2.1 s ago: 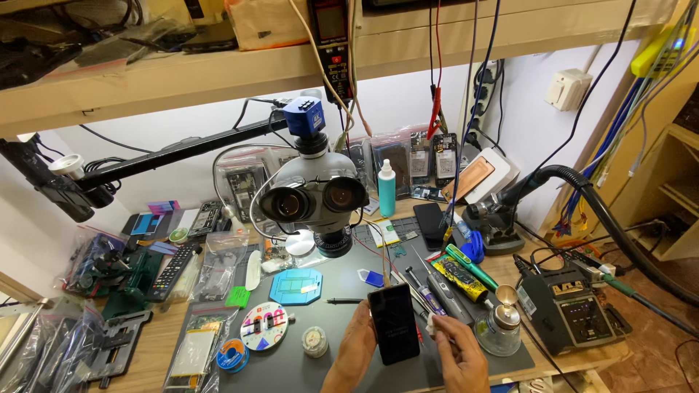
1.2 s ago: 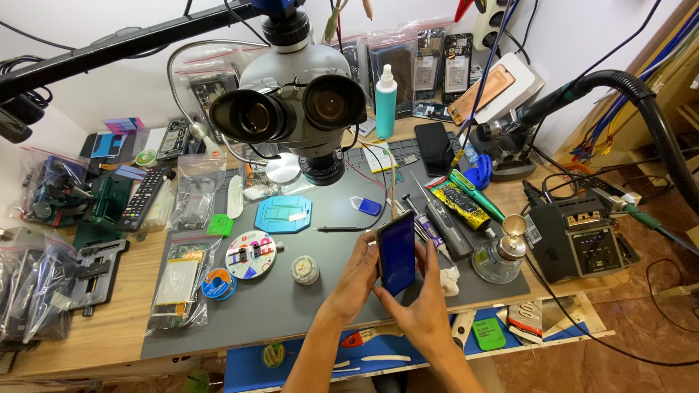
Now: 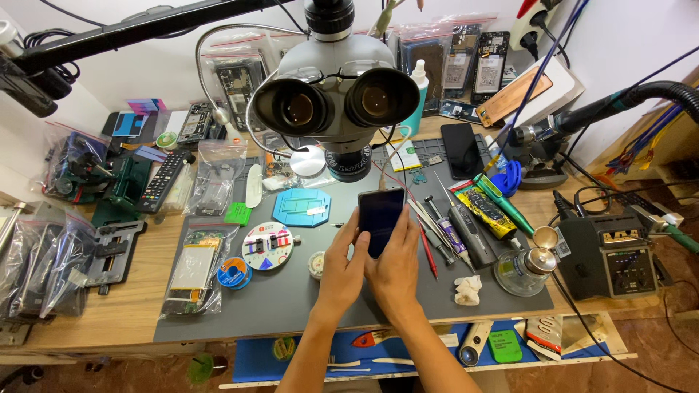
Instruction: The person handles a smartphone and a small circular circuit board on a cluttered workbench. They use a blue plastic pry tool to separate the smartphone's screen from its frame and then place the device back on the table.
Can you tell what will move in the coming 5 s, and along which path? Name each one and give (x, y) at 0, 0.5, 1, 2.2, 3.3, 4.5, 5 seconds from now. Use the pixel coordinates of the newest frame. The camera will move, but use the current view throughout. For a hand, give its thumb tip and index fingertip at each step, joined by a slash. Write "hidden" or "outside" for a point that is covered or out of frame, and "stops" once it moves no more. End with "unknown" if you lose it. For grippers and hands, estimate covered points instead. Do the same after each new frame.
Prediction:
black smartphone: (381, 221) (366, 213) stops
left hand: (365, 233)/(356, 206) (356, 226)/(344, 198) (330, 227)/(323, 205) (273, 273)/(296, 259) (296, 268)/(301, 256) (299, 263)/(298, 255) (295, 261)/(302, 258)
right hand: (360, 244)/(409, 206) (354, 236)/(393, 197) (385, 239)/(415, 203) (422, 277)/(419, 266) (394, 258)/(398, 281) (411, 248)/(405, 276) (407, 249)/(401, 279)

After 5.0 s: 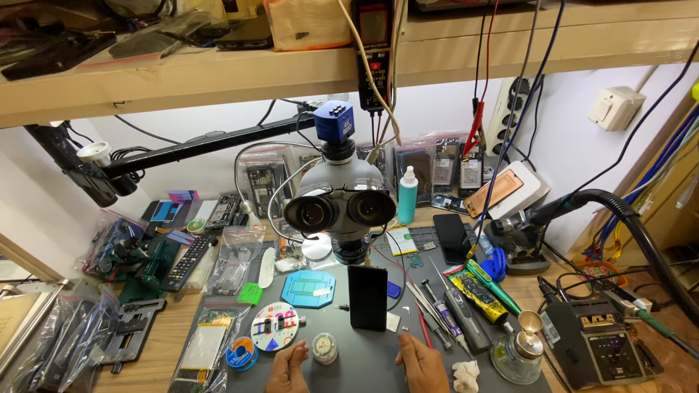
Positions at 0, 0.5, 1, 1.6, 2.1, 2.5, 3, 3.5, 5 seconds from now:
left hand: (299, 345)/(305, 342) (310, 340)/(306, 350) (303, 339)/(307, 354) (282, 346)/(303, 345) (283, 347)/(303, 343) (283, 347)/(303, 344) (283, 347)/(303, 344) (284, 347)/(303, 344) (293, 344)/(304, 341)
right hand: (403, 334)/(400, 366) (404, 337)/(400, 367) (406, 338)/(395, 359) (406, 346)/(409, 384) (403, 345)/(407, 384) (402, 345)/(406, 383) (401, 345)/(405, 384) (398, 346)/(406, 385) (397, 346)/(402, 380)

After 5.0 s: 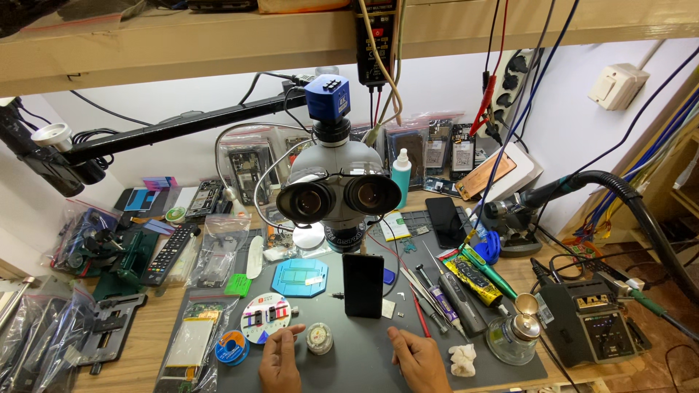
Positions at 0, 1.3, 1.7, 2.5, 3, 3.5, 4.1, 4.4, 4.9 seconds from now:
black smartphone: (363, 286) (374, 300) (406, 355) (357, 329) (334, 327) (332, 323) (332, 327) stops
beige charging cable: (393, 93) (393, 93) (393, 93) (393, 93) (393, 93) (419, 244) (410, 202) (404, 201) (399, 211)
left hand: (285, 333)/(297, 329) (288, 334)/(295, 326) (339, 349)/(316, 316) (334, 336)/(337, 301) (268, 325)/(332, 285) (281, 312)/(329, 283) (276, 316)/(330, 286) stops
right hand: (393, 330)/(398, 363) (378, 295)/(384, 292) (421, 340)/(428, 329) (374, 335)/(379, 318) (394, 367)/(394, 341) (388, 351)/(388, 341) (380, 349)/(382, 344) stops

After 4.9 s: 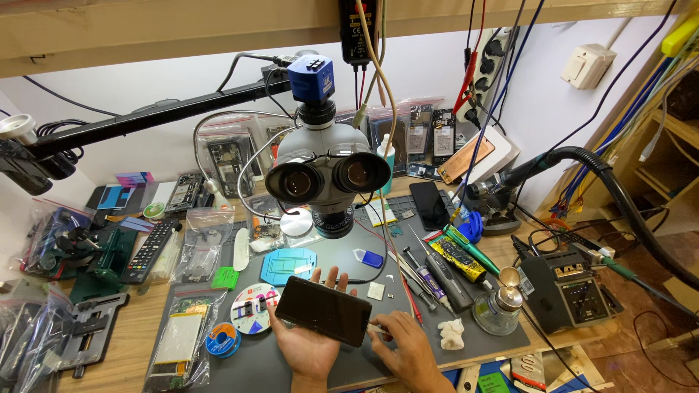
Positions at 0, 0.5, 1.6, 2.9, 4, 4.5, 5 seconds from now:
black smartphone: (322, 311) (323, 310) (319, 311) (317, 309) (313, 308) (324, 263) (333, 261)
beige charging cable: (383, 191) (399, 218) (393, 193) (390, 210) stops
small white and orange label: (303, 267) (303, 267) (303, 267) (303, 267) (303, 267) (303, 267) (286, 282)
left hand: (267, 302)/(319, 269) (268, 303)/(317, 270) (267, 303)/(314, 272) (260, 306)/(309, 268) (266, 306)/(308, 275) (274, 290)/(270, 278) (305, 274)/(300, 274)
right hand: (371, 331)/(371, 324) (373, 334)/(375, 322) (371, 334)/(374, 322) (389, 360)/(395, 377) (331, 344)/(317, 273) (335, 291)/(342, 252) (344, 288)/(346, 237)

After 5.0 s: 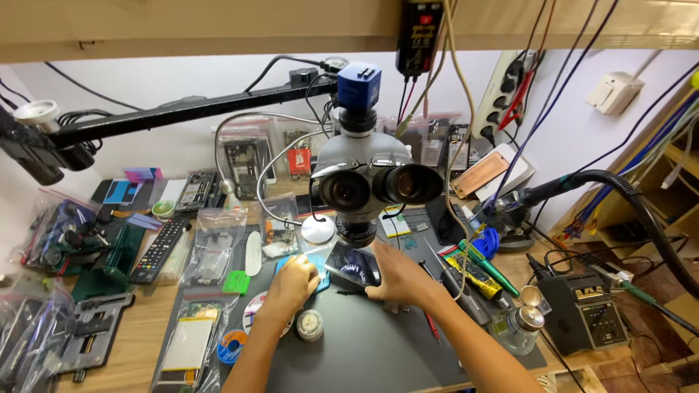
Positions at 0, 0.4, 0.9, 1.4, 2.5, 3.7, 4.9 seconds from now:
black smartphone: (354, 266) (338, 275) (314, 270) (313, 270) (324, 269) stops
small white and orange label: (302, 286) (287, 298) (333, 346) (362, 355) (364, 337) stops
left hand: (318, 279)/(313, 279) (294, 297)/(289, 300) (333, 351)/(326, 349) (359, 360)/(357, 354) (302, 319)/(307, 310) (292, 319)/(297, 309) (292, 319)/(298, 307)
right hand: (366, 295)/(368, 243) (354, 298)/(350, 274) (332, 290)/(316, 243) (330, 294)/(317, 249) (413, 318)/(413, 347) (408, 316)/(409, 342) (402, 320)/(406, 344)

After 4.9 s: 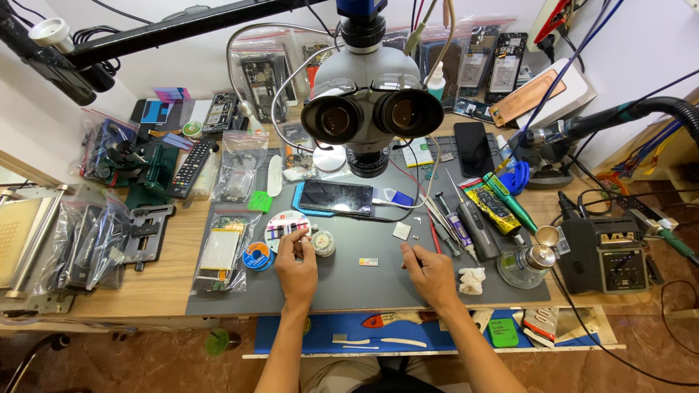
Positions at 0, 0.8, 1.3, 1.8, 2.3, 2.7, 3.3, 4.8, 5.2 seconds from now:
beige charging cable: (436, 153) (436, 153) (436, 153) (436, 153) (435, 173) (427, 164) (437, 158) (443, 93) (443, 93)
small round clear jar: (322, 242) (322, 242) (322, 242) (322, 242) (322, 242) (322, 242) (326, 241) (309, 256) (332, 256)
left hand: (301, 239)/(307, 230) (302, 241)/(308, 231) (308, 234)/(311, 224) (311, 238)/(315, 228) (292, 241)/(298, 233) (279, 239)/(275, 224) (331, 252)/(325, 226) (318, 259)/(306, 237) (336, 260)/(328, 242)
right hand: (403, 249)/(405, 269) (400, 252)/(405, 272) (401, 248)/(409, 270) (394, 252)/(411, 270) (444, 167)/(439, 165) (431, 170)/(438, 161) (438, 172)/(444, 160) (327, 272)/(333, 254) (337, 274)/(337, 244)

